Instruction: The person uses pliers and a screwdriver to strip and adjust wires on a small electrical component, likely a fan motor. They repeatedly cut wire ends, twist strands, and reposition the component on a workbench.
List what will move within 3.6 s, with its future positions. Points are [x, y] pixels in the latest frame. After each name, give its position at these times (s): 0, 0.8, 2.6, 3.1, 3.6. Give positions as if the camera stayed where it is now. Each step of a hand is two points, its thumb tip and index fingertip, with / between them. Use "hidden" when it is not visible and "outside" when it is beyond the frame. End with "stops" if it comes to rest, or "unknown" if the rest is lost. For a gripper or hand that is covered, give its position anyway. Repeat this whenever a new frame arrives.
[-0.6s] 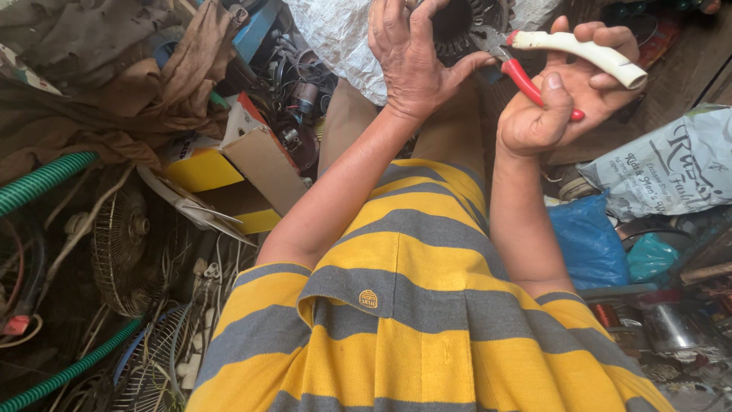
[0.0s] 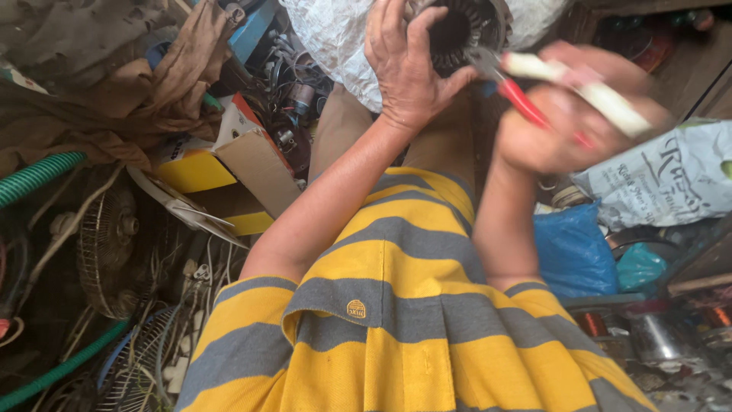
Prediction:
pliers with red and white handles: [517, 80] [451, 85] outside stops
round metal motor housing: [460, 32] [438, 51] [410, 16] [415, 14] [429, 18]
left hand: [483, 66]/[434, 9] [430, 101]/[449, 83] [406, 74]/[413, 32] [413, 80]/[415, 33] [426, 78]/[426, 33]
right hand: [580, 85]/[632, 94] [542, 183]/[603, 147] unknown

